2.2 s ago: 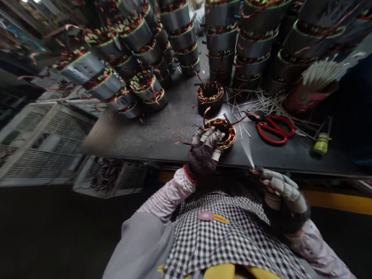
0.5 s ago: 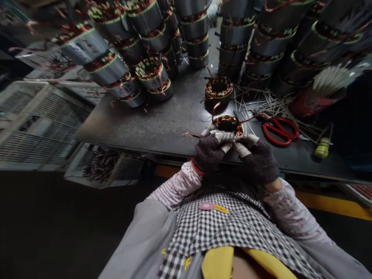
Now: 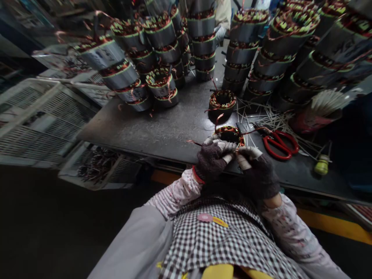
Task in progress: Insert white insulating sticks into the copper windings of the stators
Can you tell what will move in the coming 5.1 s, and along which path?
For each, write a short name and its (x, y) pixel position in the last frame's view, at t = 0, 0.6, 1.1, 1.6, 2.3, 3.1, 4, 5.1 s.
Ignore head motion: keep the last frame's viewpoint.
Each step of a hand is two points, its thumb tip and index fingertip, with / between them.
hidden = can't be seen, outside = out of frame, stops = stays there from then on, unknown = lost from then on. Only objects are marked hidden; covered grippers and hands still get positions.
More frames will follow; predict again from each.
copper-wound stator: (228, 139) (228, 141) (228, 142) (236, 148) (232, 150) (232, 142) stops
white plastic stick: hidden hidden hidden hidden (263, 142) (251, 128) hidden hidden
white plastic stick: hidden hidden hidden hidden hidden (244, 168) (242, 154) hidden
left hand: (233, 154)/(235, 151) (233, 154)/(235, 152) (232, 158)/(233, 150) (225, 160)/(223, 145) (221, 162)/(234, 161) (226, 147)/(231, 139) (236, 150)/(236, 150) (236, 157)/(237, 155)
right hand: (236, 155)/(235, 155) (236, 156)/(232, 151) (242, 161)/(241, 161) (259, 152)/(261, 142) (283, 127)/(284, 124) (251, 191)/(248, 191) (242, 152)/(239, 151) (254, 134)/(255, 139)

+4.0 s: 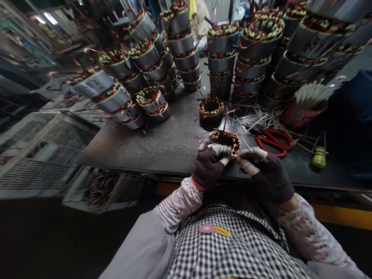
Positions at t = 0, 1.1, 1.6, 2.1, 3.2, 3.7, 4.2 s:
white plastic stick: (236, 156) hidden hidden hidden hidden hidden (244, 139)
left hand: (230, 152)/(230, 152) (232, 159)/(232, 157) (220, 143)/(206, 118) (209, 137)/(205, 124) (222, 157)/(224, 156) (225, 155)/(230, 150) (226, 151)/(229, 144)
right hand: (235, 154)/(233, 153) (242, 135)/(244, 139) (239, 155)/(251, 141) unknown

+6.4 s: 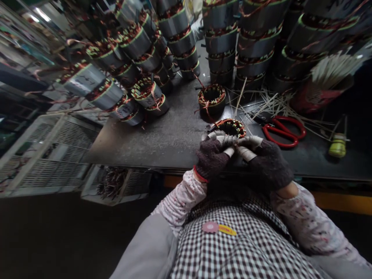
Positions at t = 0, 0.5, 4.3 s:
copper-wound stator: (230, 133) (228, 135) (232, 145)
left hand: (233, 147)/(236, 142) (235, 147)/(236, 143) (226, 153)/(217, 135)

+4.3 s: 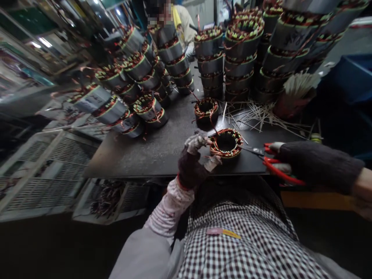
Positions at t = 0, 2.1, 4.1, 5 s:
copper-wound stator: (226, 145) (203, 93) stops
copper-wound stator: (147, 108) (203, 143) (227, 144) (220, 143)
white plastic stick: hidden hidden (241, 169) (236, 152)
left hand: (223, 154)/(213, 139) (217, 154)/(211, 145) (226, 156)/(227, 150) (232, 151)/(233, 150)

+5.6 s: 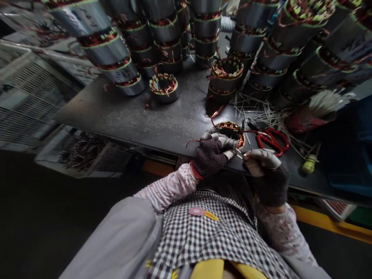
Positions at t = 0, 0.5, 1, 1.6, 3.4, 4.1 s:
copper-wound stator: (228, 137) (227, 135) (232, 141) (232, 141) (236, 139) (235, 139)
white plastic stick: (240, 155) (242, 157) (245, 159) (243, 130) hidden hidden
white plastic stick: hidden hidden hidden hidden (253, 166) (244, 155)
left hand: (234, 149)/(236, 147) (236, 151)/(238, 149) (237, 157)/(238, 153) (217, 150)/(226, 148) (231, 145)/(234, 141) (235, 149)/(238, 148)
right hand: (243, 154)/(241, 154) (242, 152)/(238, 150) (247, 147)/(247, 152) (234, 143)/(241, 132) (260, 187)/(258, 191) (244, 156)/(244, 155)

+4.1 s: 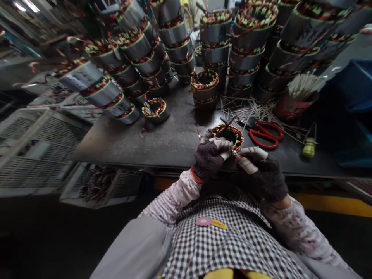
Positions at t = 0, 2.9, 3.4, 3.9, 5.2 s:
copper-wound stator: (227, 140) (235, 139) stops
white plastic stick: (235, 154) (236, 125) stops
white plastic stick: hidden (238, 163) (241, 164) (242, 165) (240, 152)
left hand: (230, 150)/(231, 148) (232, 146)/(240, 142) (228, 146)/(233, 134) (230, 146)/(232, 134) (234, 150)/(236, 151)
right hand: (235, 155)/(236, 154) (247, 186)/(247, 179) (242, 184)/(242, 180) (244, 188)/(242, 180) (241, 153)/(240, 153)

